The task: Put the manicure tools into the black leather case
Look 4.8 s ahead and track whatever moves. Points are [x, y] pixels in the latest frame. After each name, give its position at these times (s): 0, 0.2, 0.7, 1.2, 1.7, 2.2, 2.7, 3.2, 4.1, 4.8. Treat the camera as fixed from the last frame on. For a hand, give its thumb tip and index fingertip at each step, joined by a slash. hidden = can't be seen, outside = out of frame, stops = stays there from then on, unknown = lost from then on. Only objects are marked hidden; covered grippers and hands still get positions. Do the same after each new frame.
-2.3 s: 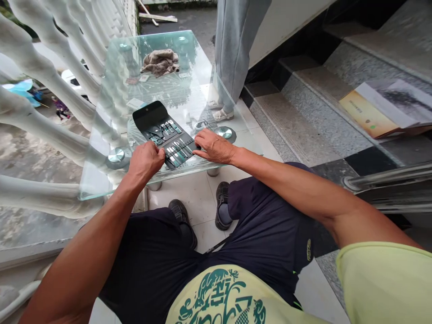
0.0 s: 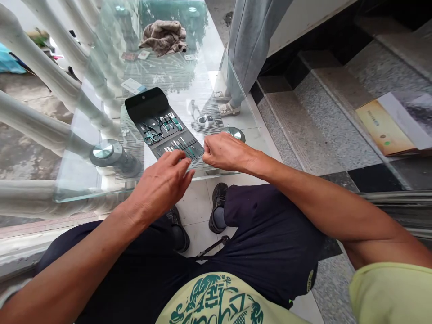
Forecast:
slim metal manicure tool: [198, 159] [196, 158] [193, 156] [194, 159] [191, 151] [187, 147] stops
thin metal manicure pick: hidden hidden hidden hidden hidden hidden [227, 125] [218, 137] [199, 160] [196, 160]
left hand: [190, 171]/[189, 168] [193, 177]/[191, 176] [190, 176]/[187, 177] stops
right hand: [207, 154]/[208, 158] [207, 154]/[208, 157] [198, 153]/[197, 155] [199, 158]/[200, 159] [196, 153]/[199, 154] [234, 128]/[237, 128] [227, 130]/[229, 128] unknown

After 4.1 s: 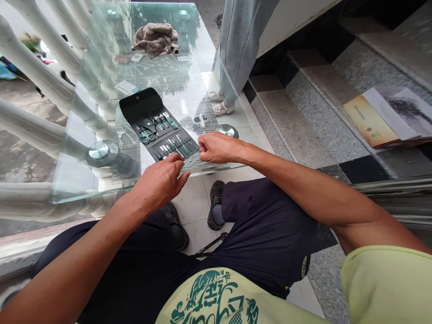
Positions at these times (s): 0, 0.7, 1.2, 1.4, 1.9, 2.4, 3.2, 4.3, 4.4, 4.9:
thin metal manicure pick: [194, 157] [191, 157] [191, 156] [190, 157] [191, 154] [190, 147] [188, 144] stops
thin dark manicure tool: hidden hidden hidden hidden hidden hidden [232, 124] [218, 125] [214, 124] [194, 152]
left hand: [187, 173]/[182, 175] [187, 172]/[182, 176] [186, 173]/[183, 175] [185, 173]/[184, 174] [183, 174]/[184, 175] [183, 172]/[184, 175] [186, 170]/[182, 176] [186, 171]/[183, 173] [187, 171]/[184, 172] [183, 158]/[191, 147]
right hand: [205, 157]/[204, 156] [201, 156]/[203, 156] [201, 154]/[199, 156] [201, 156]/[201, 161] [202, 152]/[201, 156] [195, 146]/[193, 146] [229, 126]/[230, 126] [223, 136]/[222, 136] [220, 136]/[217, 138] [204, 161]/[205, 163]

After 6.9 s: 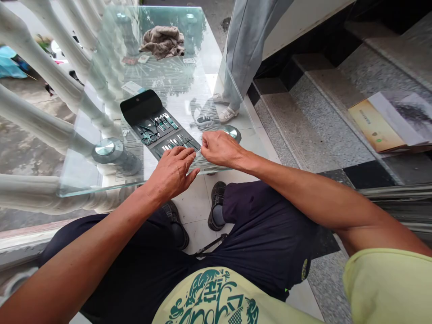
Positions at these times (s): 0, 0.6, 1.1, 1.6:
thin dark manicure tool: [199, 150] [195, 146] [197, 144] [193, 142]
right hand: [205, 146]/[203, 148] [196, 144]/[197, 145] [199, 142]/[196, 143] [210, 155]/[191, 151]

